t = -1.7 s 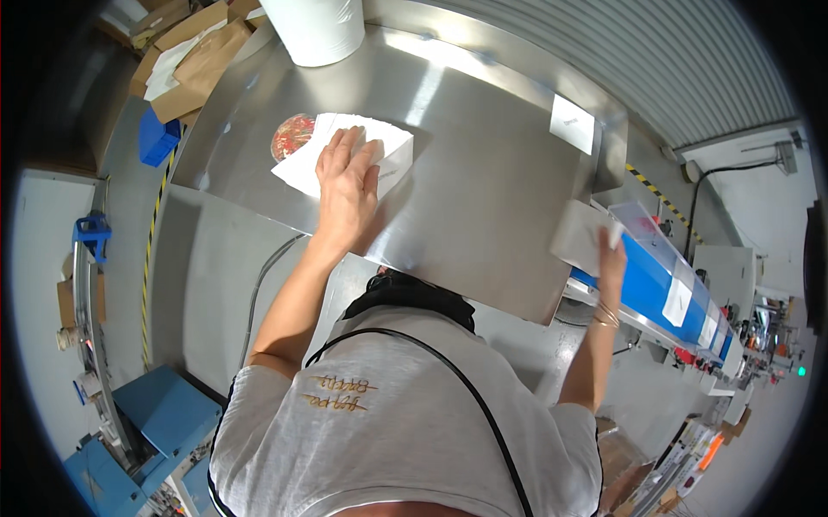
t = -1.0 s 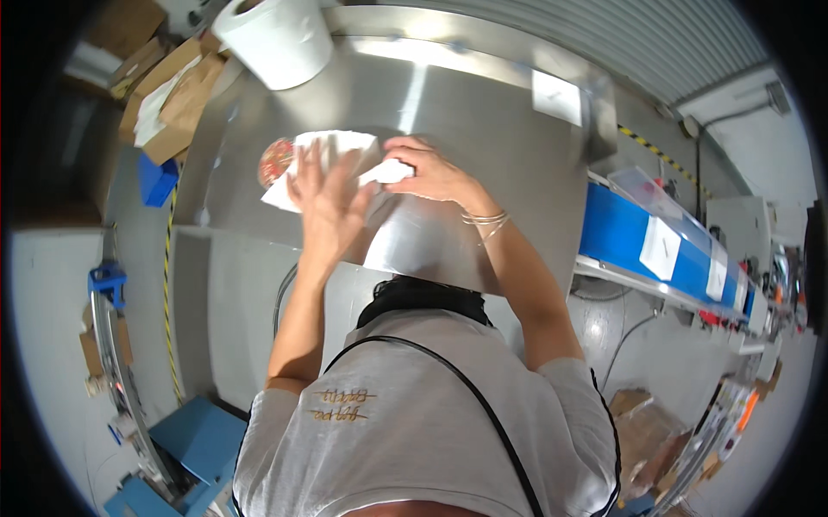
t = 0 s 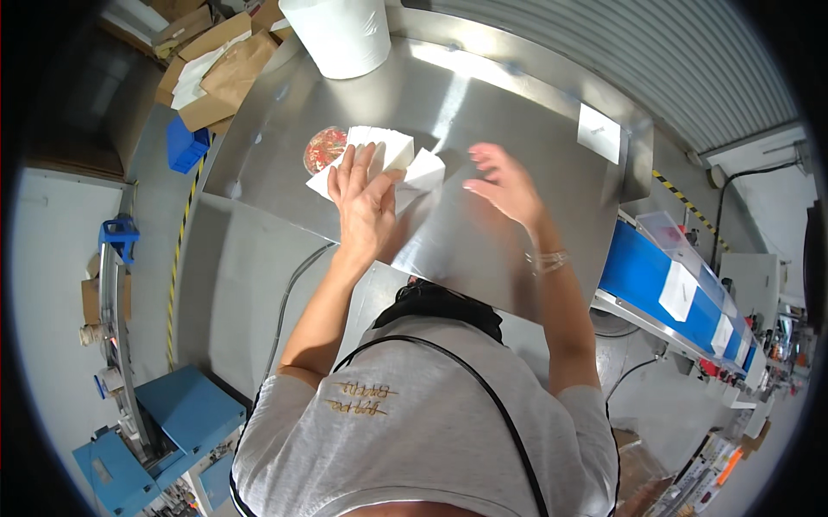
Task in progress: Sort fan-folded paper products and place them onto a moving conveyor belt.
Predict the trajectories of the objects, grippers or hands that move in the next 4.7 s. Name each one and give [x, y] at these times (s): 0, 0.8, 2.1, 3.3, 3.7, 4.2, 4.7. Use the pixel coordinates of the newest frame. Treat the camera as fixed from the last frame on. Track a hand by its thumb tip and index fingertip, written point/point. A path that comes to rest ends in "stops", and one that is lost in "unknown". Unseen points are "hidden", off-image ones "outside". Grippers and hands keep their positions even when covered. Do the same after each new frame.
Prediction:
white folded napkin bundle: [420, 174] [629, 275] [758, 379] [758, 379] [758, 379] hidden hidden
white folded napkin bundle: hidden [733, 349] [730, 397] [761, 378] stops
white folded napkin bundle: hidden [587, 240] [634, 289] [633, 296] [622, 290] stops
white folded napkin bundle: [330, 173] [520, 201] [571, 242] [567, 232] [566, 228] stops
left hand: [385, 189]/[397, 174] [506, 236]/[512, 206] [551, 286]/[574, 279] [550, 268]/[570, 258] stops
right hand: [472, 182]/[477, 152] [620, 255]/[616, 257] [578, 288]/[586, 258] [590, 281]/[601, 252] [575, 272]/[585, 243] stops

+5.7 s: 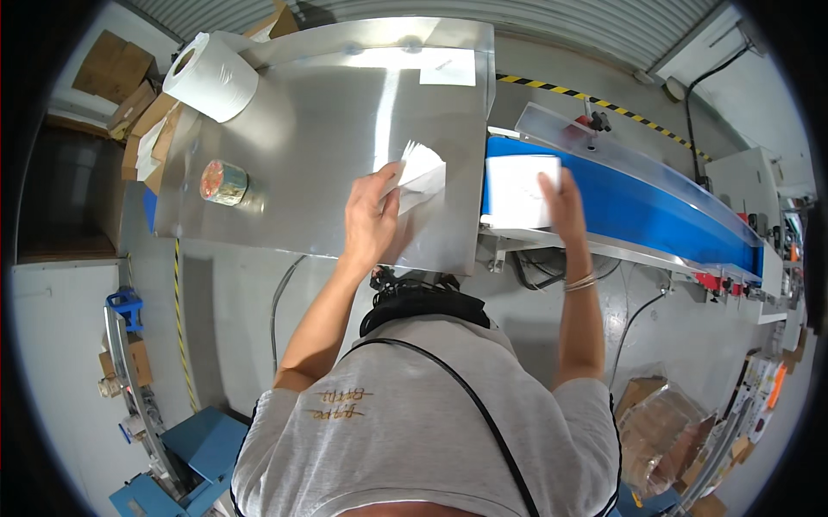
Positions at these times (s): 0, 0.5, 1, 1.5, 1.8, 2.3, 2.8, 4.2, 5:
white folded napkin bundle: [523, 191] [645, 215] [645, 215] [645, 215] hidden hidden hidden hidden hidden
white folded napkin bundle: [420, 177] [447, 201] [582, 188] [661, 214] hidden hidden hidden hidden hidden
left hand: [399, 196]/[395, 166] [418, 207]/[432, 183] [415, 212]/[420, 181] [421, 214]/[426, 208] [434, 212]/[439, 207] [392, 323]/[401, 314] [335, 359]/[336, 351] [278, 376]/[278, 370] [283, 379]/[284, 374]
right hand: [530, 181]/[536, 179] [468, 233]/[476, 169] [604, 178]/[613, 180] [564, 288]/[569, 292] [454, 325]/[454, 326] [396, 387]/[393, 385] [380, 419]/[378, 415] [338, 426]/[341, 423] [349, 430]/[347, 428]

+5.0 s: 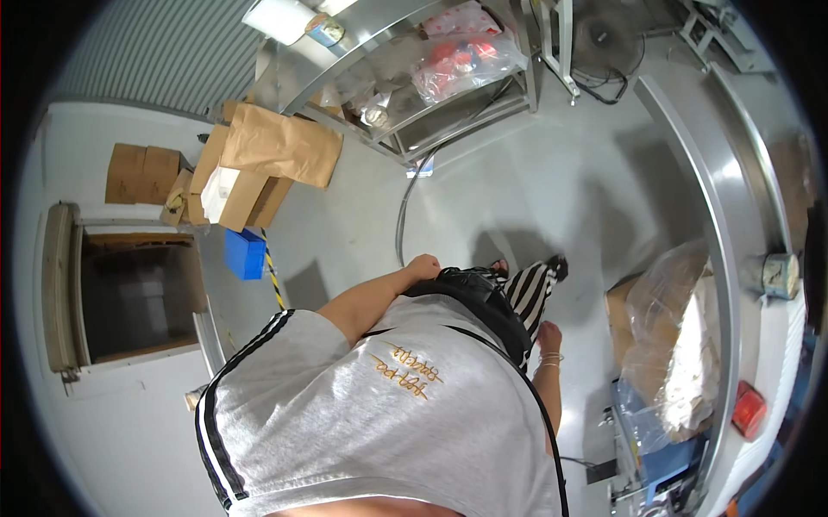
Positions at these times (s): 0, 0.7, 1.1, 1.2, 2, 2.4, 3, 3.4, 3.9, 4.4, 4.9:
left hand: [438, 273]/[437, 271] [496, 261]/[492, 259] [492, 237]/[488, 237] [481, 222]/[478, 224] [464, 48]/[459, 48] [466, 37]/[463, 34] [448, 18]/[442, 4] [450, 16]/[446, 10] [441, 8]/[442, 7] [440, 16]/[438, 14] [451, 35]/[442, 17]
right hand: [542, 321]/[539, 320] [595, 303]/[592, 304] [593, 284]/[590, 285] [590, 281]/[586, 282] [467, 316]/[465, 319] [450, 330]/[450, 332] [453, 322]/[452, 324] stops

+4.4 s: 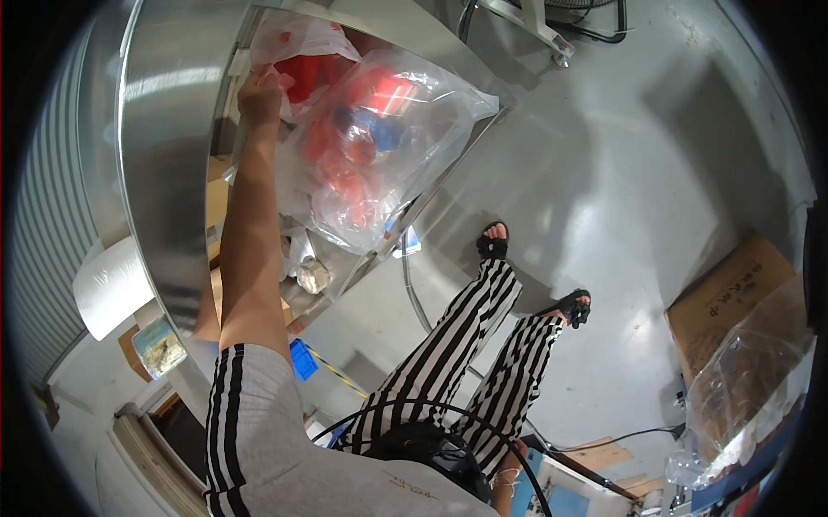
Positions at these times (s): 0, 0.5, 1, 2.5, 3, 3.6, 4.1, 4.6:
white plastic bag with red print: [301, 59] [307, 53] [296, 58] [302, 69] [294, 65] [310, 66] [292, 105] [292, 105]
left hand: [270, 70]/[267, 65] [320, 67]/[286, 49] [271, 52]/[265, 46] [292, 87]/[286, 83] [292, 67]/[284, 70] [325, 51]/[304, 45] [433, 208]/[410, 173] [578, 472]/[578, 445]
right hand: [515, 443]/[515, 441] [511, 444]/[511, 441] [509, 445]/[509, 441] [518, 449]/[516, 447] [510, 444]/[509, 440] [515, 442]/[515, 438] [545, 422]/[546, 418] [591, 412]/[595, 398]

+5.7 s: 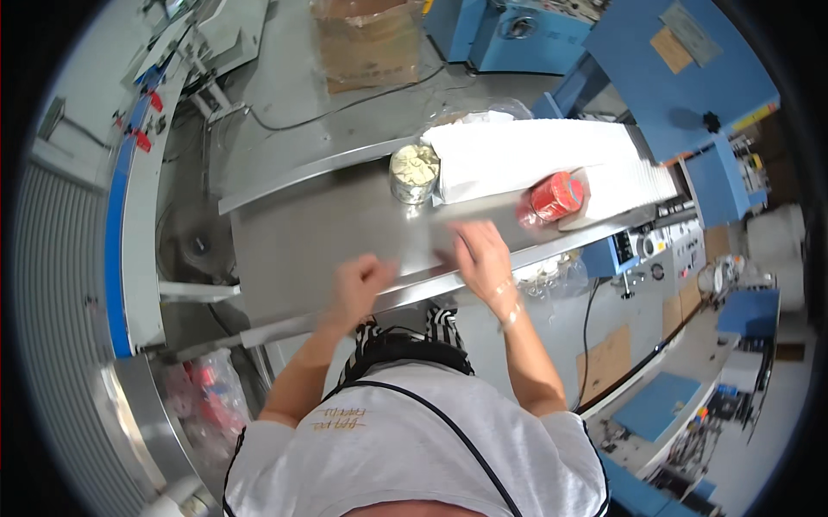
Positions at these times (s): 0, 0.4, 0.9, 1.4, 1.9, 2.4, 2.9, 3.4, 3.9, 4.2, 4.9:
open tin can with pale filling: [414, 172] [416, 172] [397, 257] stops
long row of white folded napkins: [530, 151] [530, 151] [522, 143] [520, 143] [521, 155] [513, 152] [512, 150] [510, 150] [483, 152] [423, 166] [421, 185]
left hand: [392, 271]/[386, 280] [419, 198]/[396, 147] [414, 155]/[415, 170] [408, 141]/[420, 148] [403, 144]/[406, 153] [420, 137]/[392, 157] [414, 139]/[393, 158] [435, 137]/[401, 156] [414, 143]/[386, 159] [329, 168]/[328, 172] [329, 188]/[309, 178]
right hand: [456, 239]/[451, 227] [442, 180]/[430, 168] [444, 177]/[437, 155] [523, 230]/[526, 205] [589, 173]/[588, 164] [601, 131]/[601, 132] [604, 132]/[603, 133] [591, 136]/[597, 142] [562, 133]/[567, 137] [508, 136]/[523, 142] [411, 236]/[434, 203]

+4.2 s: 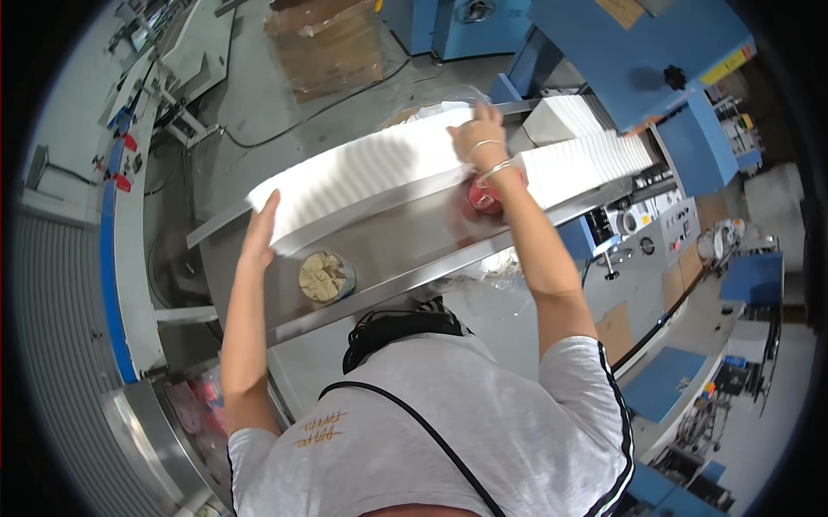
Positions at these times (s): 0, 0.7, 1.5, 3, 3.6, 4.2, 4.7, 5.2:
open tin can with pale filling: [325, 277] [325, 277] [524, 123] hidden [524, 136] hidden hidden hidden
long row of white folded napkins: [365, 174] [351, 200] [367, 197] [312, 219] [337, 197] [217, 220] [142, 436] [157, 480]
left hand: [274, 193]/[279, 194] [272, 214]/[261, 203] [262, 223]/[248, 213] [231, 240]/[239, 223] [277, 218]/[275, 205] [177, 288]/[172, 267] [160, 449]/[160, 441] [180, 489]/[194, 489]
right hand: [449, 129]/[469, 132] [347, 250]/[367, 214] [509, 123]/[533, 96] [430, 181]/[428, 178] [421, 192]/[424, 187] [308, 150]/[327, 146] [137, 347]/[131, 322] [146, 425]/[148, 420]

